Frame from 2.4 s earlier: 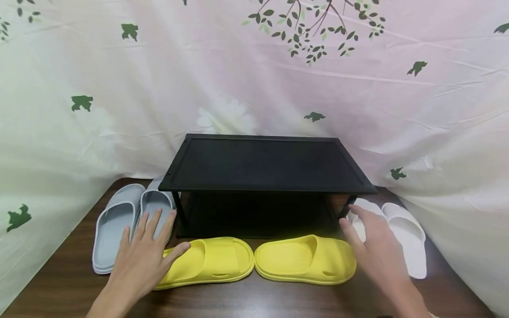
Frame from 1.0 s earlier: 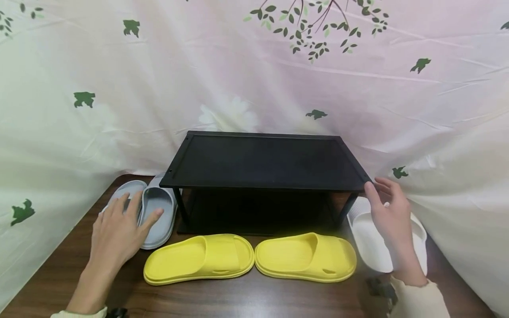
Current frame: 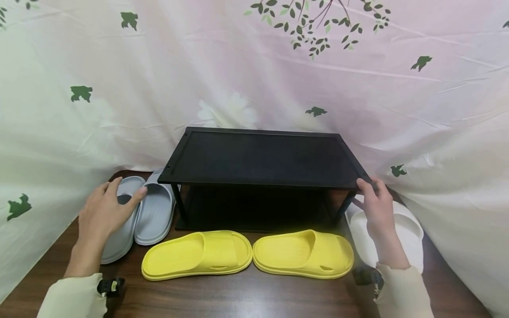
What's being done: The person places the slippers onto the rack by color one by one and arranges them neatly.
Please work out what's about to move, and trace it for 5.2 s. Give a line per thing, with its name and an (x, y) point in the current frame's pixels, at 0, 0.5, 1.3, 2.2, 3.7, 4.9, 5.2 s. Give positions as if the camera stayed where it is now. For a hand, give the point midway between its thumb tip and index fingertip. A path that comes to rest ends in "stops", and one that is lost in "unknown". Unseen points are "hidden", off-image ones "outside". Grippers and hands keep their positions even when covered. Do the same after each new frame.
gray slipper: (119, 220) (119, 220) (119, 220) (120, 218) (119, 212) (125, 196) (131, 194)
left hand: (130, 183) (124, 186) (127, 196) (123, 199) (115, 191) (119, 175) (122, 173)

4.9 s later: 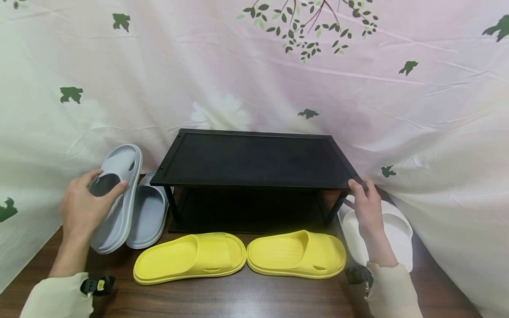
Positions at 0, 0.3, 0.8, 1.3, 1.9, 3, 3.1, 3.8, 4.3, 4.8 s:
gray slipper: (116, 198) (121, 196) (127, 189) (131, 179) (135, 170) (161, 162) (163, 162) (174, 155) (181, 154) (186, 154)
left hand: (110, 177) (113, 175) (117, 168) (123, 156) (131, 144) (167, 135) (170, 133) (184, 128) (191, 128) (194, 132)

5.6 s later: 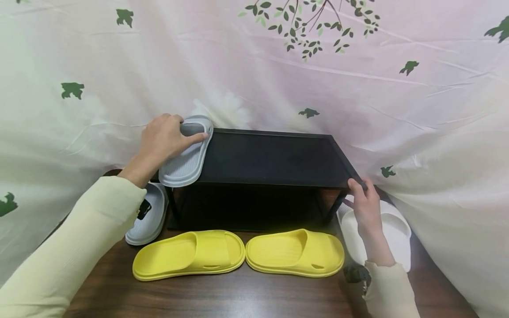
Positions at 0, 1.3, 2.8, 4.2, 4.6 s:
left hand: (195, 132) (161, 134) (151, 173) (147, 181) (142, 180)

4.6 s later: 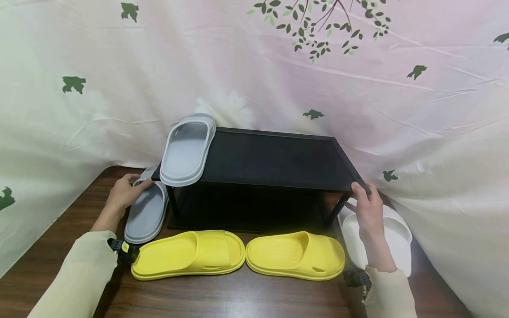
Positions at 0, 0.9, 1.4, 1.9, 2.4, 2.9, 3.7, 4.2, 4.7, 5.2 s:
gray slipper: (148, 205) (147, 202) (147, 201) (145, 194) (141, 189) (136, 185) (129, 166) (129, 154) (141, 146) (160, 142)

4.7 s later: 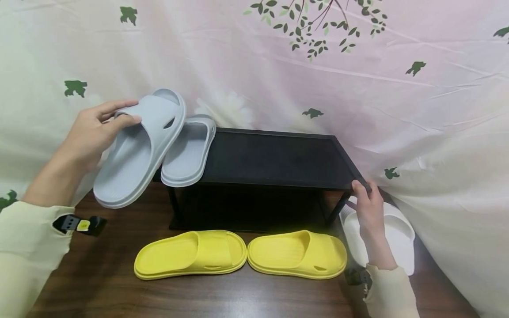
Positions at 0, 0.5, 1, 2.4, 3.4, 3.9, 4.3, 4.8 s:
gray slipper: (141, 148) (160, 143) (179, 142) (230, 141) (240, 156) stops
left hand: (139, 106) (163, 101) (184, 100) (235, 102) (236, 120) (233, 128) (235, 139) (233, 155)

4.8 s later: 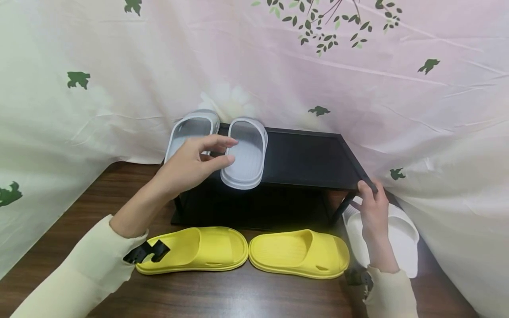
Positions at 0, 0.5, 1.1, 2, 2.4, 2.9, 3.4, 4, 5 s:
yellow slipper: (192, 250) (192, 250) (192, 250) (192, 250) (192, 250) (192, 250) (192, 250) (191, 250) (206, 247)
left hand: (238, 152) (232, 179) (226, 207) (214, 234) (210, 239) (210, 243) (208, 247) (209, 246) (220, 238)

